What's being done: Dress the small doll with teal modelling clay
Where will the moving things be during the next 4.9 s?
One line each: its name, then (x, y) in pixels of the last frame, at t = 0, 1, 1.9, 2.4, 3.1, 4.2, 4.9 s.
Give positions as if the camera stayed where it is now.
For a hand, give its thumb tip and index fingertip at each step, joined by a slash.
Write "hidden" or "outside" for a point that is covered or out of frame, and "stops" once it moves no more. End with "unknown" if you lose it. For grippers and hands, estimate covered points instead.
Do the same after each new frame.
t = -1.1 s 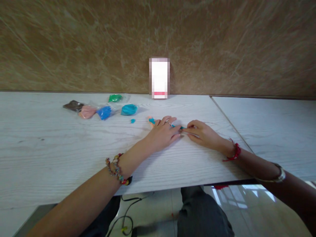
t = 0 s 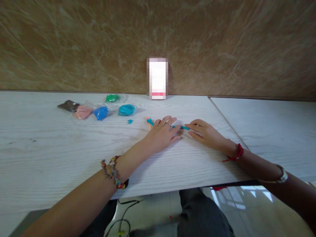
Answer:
left hand: (179, 137)/(180, 127) (183, 136)/(182, 129) (182, 136)/(182, 128) (166, 119)/(168, 110) (142, 109)/(145, 107) (188, 133)/(187, 129) (187, 133)/(188, 127)
right hand: (189, 132)/(183, 127) (194, 132)/(186, 129) (193, 132)/(185, 127) (195, 132)/(188, 127) (193, 132)/(186, 128) (193, 130)/(192, 131) (193, 131)/(188, 129)

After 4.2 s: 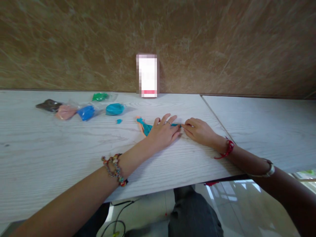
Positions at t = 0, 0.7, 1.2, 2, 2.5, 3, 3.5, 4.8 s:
flat teal clay strip: (177, 125) (177, 125) (177, 124) (173, 125) (174, 125) (171, 122) (150, 126) (148, 129)
left hand: (179, 132)/(179, 128) (178, 132)/(179, 126) (176, 131)/(176, 124) (149, 106)/(154, 106) (136, 104)/(139, 108) (141, 106)/(144, 109) (141, 114)/(138, 121) (140, 122)/(138, 124)
right hand: (184, 129)/(184, 130) (184, 130)/(180, 128) (184, 131)/(179, 129) (181, 121)/(177, 118) (179, 126)/(177, 126) (172, 123)/(172, 125) (147, 127)/(150, 124) (150, 129)/(150, 127)

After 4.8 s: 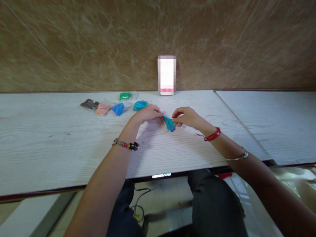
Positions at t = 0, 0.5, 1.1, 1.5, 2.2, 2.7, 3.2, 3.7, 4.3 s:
left hand: (163, 115)/(161, 118) (163, 115)/(160, 118) (161, 113)/(158, 116) (162, 114)/(159, 115) (162, 115)/(160, 115) (162, 114)/(160, 115) (164, 117)/(161, 116) (164, 117)/(161, 116) (160, 108)/(156, 109)
right hand: (172, 122)/(173, 119) (176, 116)/(176, 116) (174, 119)/(171, 120) (168, 130)/(167, 125) (165, 127)/(165, 121) (164, 125)/(163, 119) (167, 126)/(167, 127) (167, 127)/(165, 124) (175, 114)/(172, 113)

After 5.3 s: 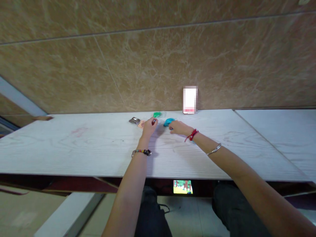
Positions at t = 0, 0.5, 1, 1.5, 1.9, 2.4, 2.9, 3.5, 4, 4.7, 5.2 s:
bag of teal clay: (169, 122) (169, 122) (169, 122) (169, 125) (170, 127) (171, 127) (173, 127) (175, 125) (176, 125) (167, 124) (167, 122)
small teal clay piece: (171, 128) (176, 131) hidden hidden hidden hidden hidden hidden hidden (193, 118) (211, 131)
left hand: (157, 121)/(158, 123) (154, 120)/(155, 117) (167, 124)/(163, 116) (169, 128)/(171, 120) (170, 130)/(172, 125) (172, 129)/(172, 126) (174, 129)/(174, 126) (176, 127)/(176, 122) (178, 127)/(176, 122) (167, 125)/(165, 119) (170, 127)/(172, 120)
right hand: (171, 132)/(169, 131) (177, 132)/(175, 133) (181, 117)/(184, 116) (184, 119)/(184, 122) (183, 125)/(181, 127) (178, 127)/(175, 127) (177, 129)/(181, 133) (178, 126)/(181, 130) (181, 124)/(182, 127) (193, 119)/(193, 117) (209, 131)/(209, 129)

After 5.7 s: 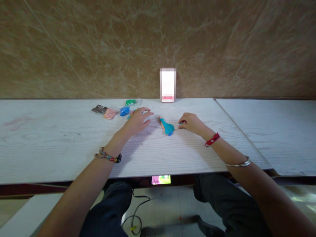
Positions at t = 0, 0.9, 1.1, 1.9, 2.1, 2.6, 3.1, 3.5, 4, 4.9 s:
left hand: (149, 120)/(153, 114) (147, 119)/(150, 115) (149, 119)/(152, 116) (147, 121)/(150, 119) (147, 123)/(150, 120) (147, 124)/(150, 122) (147, 125)/(150, 122) (146, 123)/(148, 121) stops
right hand: (178, 127)/(178, 125) (181, 123)/(177, 122) (183, 123)/(179, 122) (187, 121)/(184, 122) (185, 122)/(183, 123) (184, 123)/(181, 123) (182, 124)/(180, 124) (184, 122)/(181, 122) stops

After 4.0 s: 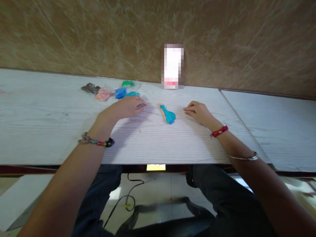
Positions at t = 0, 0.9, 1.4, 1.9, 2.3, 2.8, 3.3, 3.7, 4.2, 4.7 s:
small teal clay piece: (186, 109) (188, 110) (189, 113) (189, 114) (187, 112) (189, 116) (185, 112) (183, 113) (185, 113) (186, 112)
left hand: (143, 108)/(145, 107) (143, 108)/(145, 107) (142, 107)/(144, 107) (145, 108)/(146, 109) (147, 109)/(149, 110) (148, 109)/(150, 110) (149, 109)/(152, 109) stops
right hand: (187, 110)/(184, 111) (186, 111)/(182, 111) (189, 115)/(186, 116) (188, 121)/(187, 112) (189, 121)/(186, 111) (188, 124)/(185, 114) (187, 123)/(184, 113) (185, 123)/(182, 113) (185, 128)/(180, 117) (188, 124)/(185, 112)

